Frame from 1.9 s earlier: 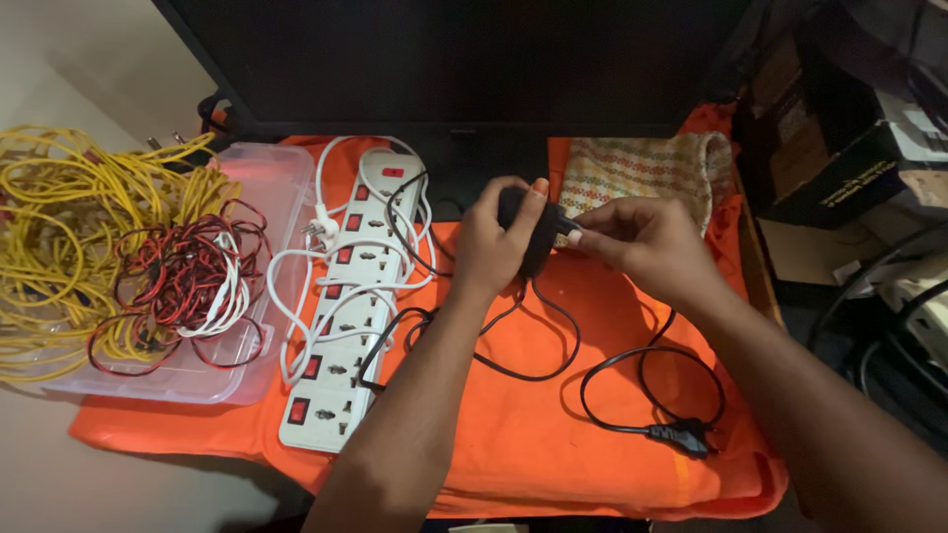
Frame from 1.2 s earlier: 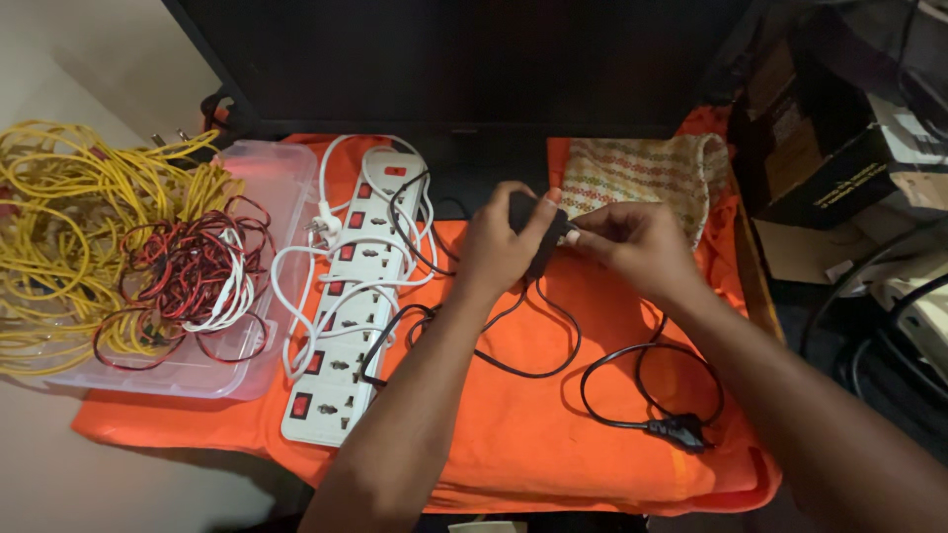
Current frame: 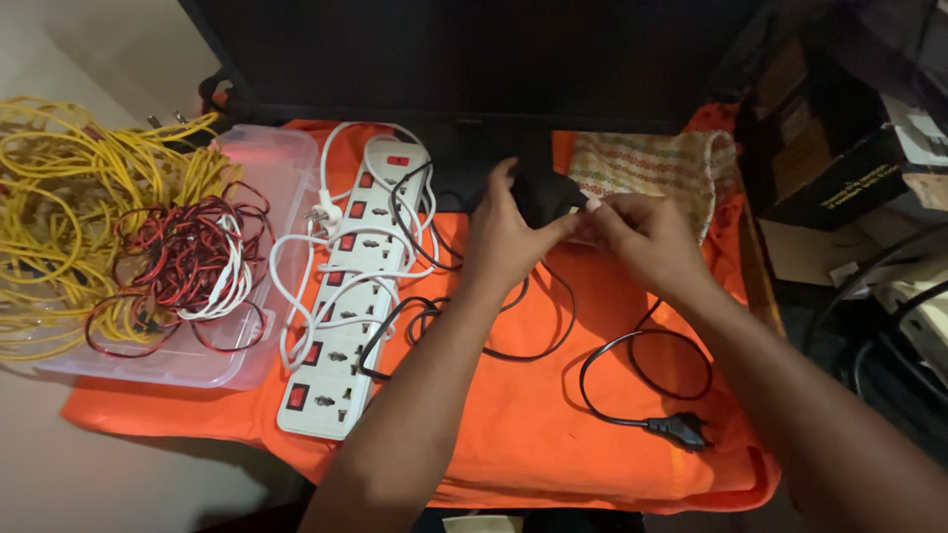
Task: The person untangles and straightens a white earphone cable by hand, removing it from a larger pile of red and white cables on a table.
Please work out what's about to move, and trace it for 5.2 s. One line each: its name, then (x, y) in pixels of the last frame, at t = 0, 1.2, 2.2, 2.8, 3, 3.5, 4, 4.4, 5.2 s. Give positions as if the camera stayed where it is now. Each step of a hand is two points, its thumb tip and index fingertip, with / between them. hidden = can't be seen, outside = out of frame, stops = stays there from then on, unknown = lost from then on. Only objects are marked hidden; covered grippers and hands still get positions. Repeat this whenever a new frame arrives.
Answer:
black power adapter: (548, 198) (556, 220) (558, 208) (583, 185) (615, 163) (613, 167) (616, 160) (615, 171) (632, 157)
black power cord with plug: (647, 378) (633, 418) (639, 415) (643, 409) (645, 392) (632, 395) (657, 381) (659, 387) (658, 373)
left hand: (581, 217)/(512, 156) (565, 250)/(545, 182) (561, 242)/(551, 172) (578, 218)/(533, 153) (552, 202)/(507, 191) (564, 219)/(553, 217) (549, 190)/(497, 202) (558, 266)/(519, 221) (608, 242)/(557, 167)
right hand: (593, 203)/(585, 222) (583, 252)/(599, 282) (587, 224)/(592, 267) (612, 189)/(608, 213) (639, 174)/(636, 174) (577, 251)/(555, 197) (658, 148)/(661, 146) (648, 213)/(634, 166) (671, 178)/(685, 161)

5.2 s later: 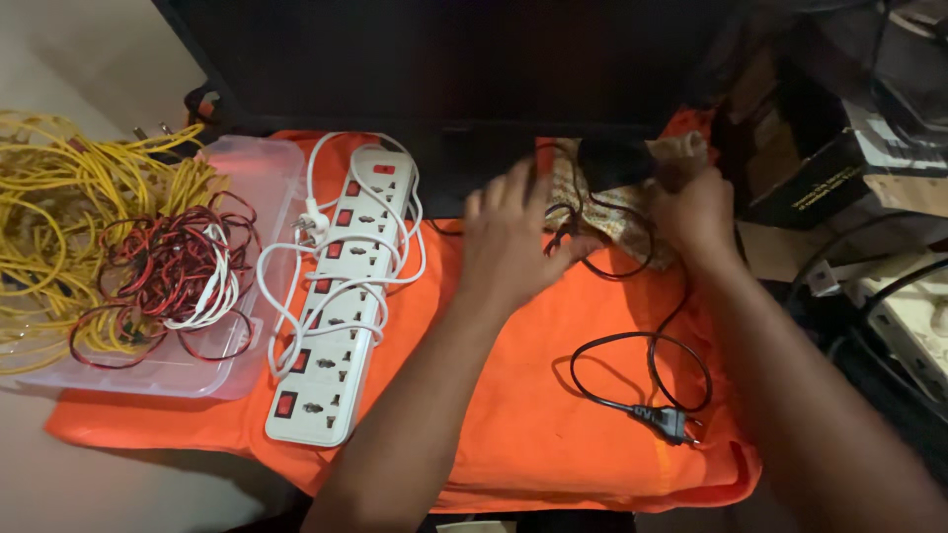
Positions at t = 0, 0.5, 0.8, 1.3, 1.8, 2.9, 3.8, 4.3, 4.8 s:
black power cord with plug: (646, 370) (646, 370) (640, 377) (530, 164) (523, 309) (520, 257) (645, 345) (620, 335) (623, 341)
cream extension socket box: (907, 314) (907, 314) (907, 314) (907, 314) (907, 314) (907, 314) outside outside outside
left hand: (594, 245)/(542, 174) (592, 299)/(559, 180) (620, 357)/(593, 346) (487, 152)/(509, 174) (499, 177)/(528, 187) (449, 175)/(458, 205) (830, 364)/(860, 312) (835, 390)/(844, 359) (833, 415)/(849, 380)
right hand: (652, 183)/(665, 167) (653, 189)/(659, 180) (652, 171)/(660, 164) (693, 131)/(690, 142) (590, 236)/(567, 209) (599, 199)/(620, 173) (929, 346)/(940, 313) (915, 329)/outside outside

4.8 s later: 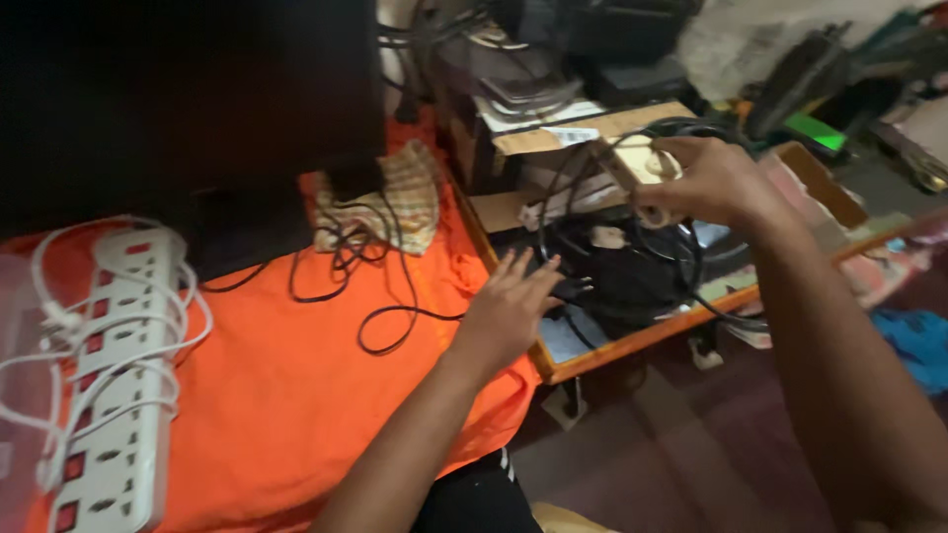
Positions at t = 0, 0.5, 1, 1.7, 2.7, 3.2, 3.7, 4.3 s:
black power cord with plug: (403, 315) (411, 317) (363, 306) (409, 314) (393, 310) (384, 313) (369, 303) (362, 288)
cream extension socket box: (640, 170) (681, 181) (539, 249) (847, 108) (529, 239) (535, 229) (526, 220) (522, 213)
left hand: (554, 305)/(555, 276) (565, 305)/(568, 280) (474, 245)/(464, 222) (565, 288)/(553, 265) (542, 324)/(528, 307) (530, 329)/(525, 287) (501, 292)/(485, 262) (480, 241)/(469, 236)
right hand: (641, 201)/(660, 143) (658, 230)/(707, 160) (542, 281)/(555, 227) (782, 178)/(908, 107) (539, 276)/(542, 218) (543, 266)/(547, 205) (529, 249)/(545, 195) (516, 239)/(544, 197)

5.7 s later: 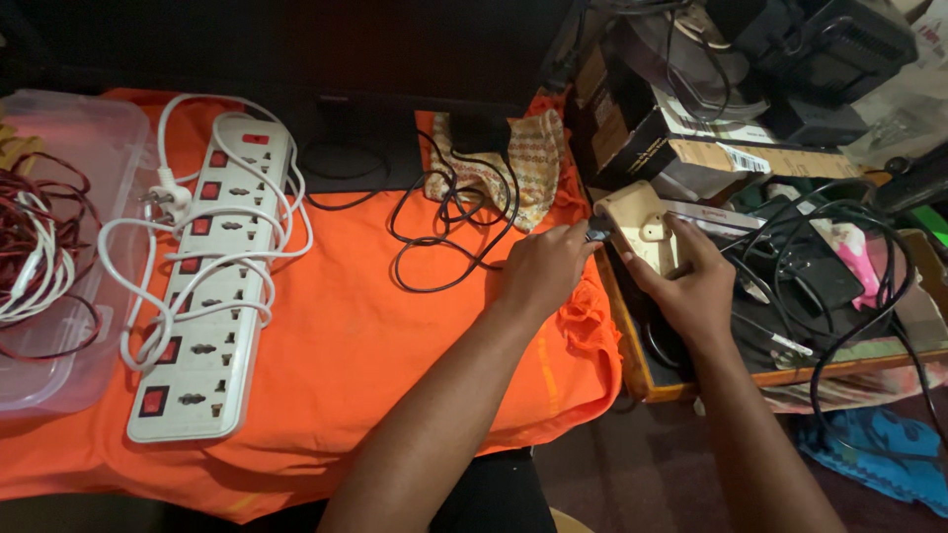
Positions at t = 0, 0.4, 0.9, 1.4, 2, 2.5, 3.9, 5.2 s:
black power cord with plug: (452, 262) (450, 262) (453, 260) (468, 304) stops
white power strip: (216, 271) (216, 271) (216, 271) (216, 271) (216, 271) (216, 271) (327, 266) (340, 253)
left hand: (599, 243)/(581, 236) (599, 244)/(582, 231) (604, 240)/(588, 217) (643, 323)/(592, 288) (669, 391)/(608, 301) (407, 313)/(380, 288) (228, 365)/(140, 325) (250, 269)/(211, 240)
right hand: (632, 262)/(670, 220) (628, 265)/(668, 221) (630, 260)/(669, 221) (632, 255)/(674, 217) (629, 261)/(667, 216) (517, 324)/(522, 297) (383, 381)/(405, 303) (339, 343)/(397, 258)

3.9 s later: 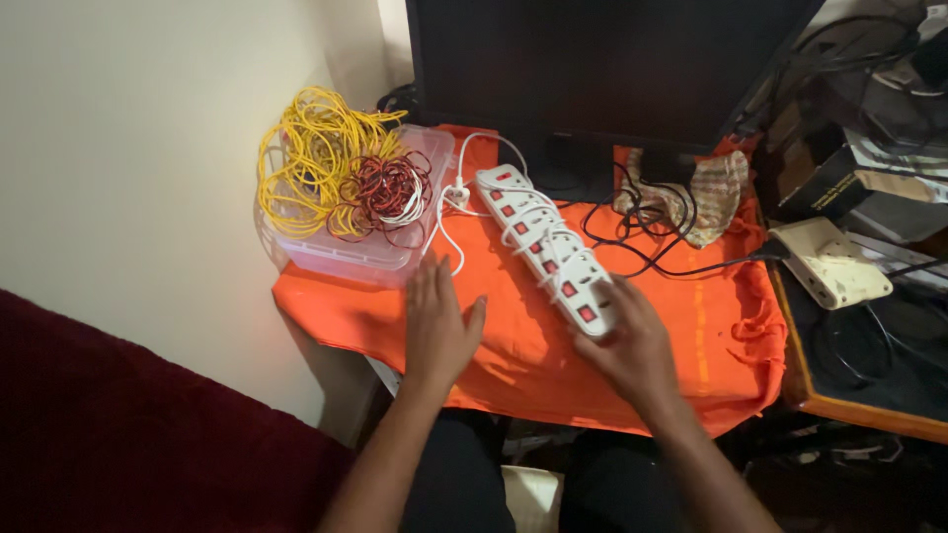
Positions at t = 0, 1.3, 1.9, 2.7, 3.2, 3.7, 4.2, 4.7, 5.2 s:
white power strip: (548, 249) (549, 249) (540, 242) (683, 256) (766, 260) (735, 211) (704, 200) (705, 209) (724, 204)
left hand: (480, 296)/(445, 258) (497, 244)/(472, 226) (547, 249)/(543, 238) (691, 272)/(687, 253) (758, 267)/(762, 264) (719, 200)/(730, 205) (674, 209)/(675, 206) (714, 291)/(699, 235) (708, 298)/(718, 245)
right hand: (574, 335)/(600, 282) (545, 303)/(596, 252) (549, 320)/(599, 249) (724, 337)/(784, 252) (773, 343)/(865, 273) (723, 216)/(793, 211) (679, 211)/(754, 187) (725, 224)/(762, 197) (740, 303)/(743, 253)

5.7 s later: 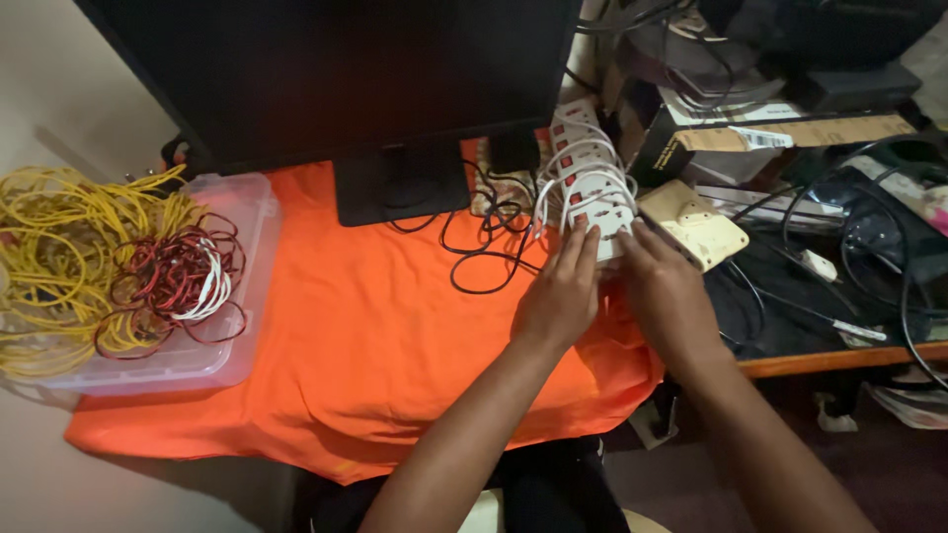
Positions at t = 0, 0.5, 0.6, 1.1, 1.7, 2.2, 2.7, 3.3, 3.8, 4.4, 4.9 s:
tangled red and white cables: (179, 278) (179, 278) (179, 278) (179, 278) (179, 278) (179, 278) (248, 227) (426, 210) (416, 238) (379, 278) (392, 284)
left hand: (589, 274)/(591, 227) (585, 264)/(586, 225) (574, 263)/(578, 225) (517, 292)/(468, 248) (451, 271)/(404, 233) (383, 302)/(365, 273) (393, 294)/(350, 263) (376, 297)/(349, 286) (308, 280)/(234, 267) (343, 281)/(314, 269) (357, 297)/(346, 272)
right hand: (633, 276)/(620, 232) (617, 258)/(617, 220) (609, 262)/(615, 220) (532, 280)/(524, 251) (533, 269)/(517, 219) (282, 299)/(266, 232) (258, 231)/(260, 214) (454, 194)/(425, 196) (446, 231)/(435, 229) (453, 284)/(428, 248) (436, 283)/(429, 262)

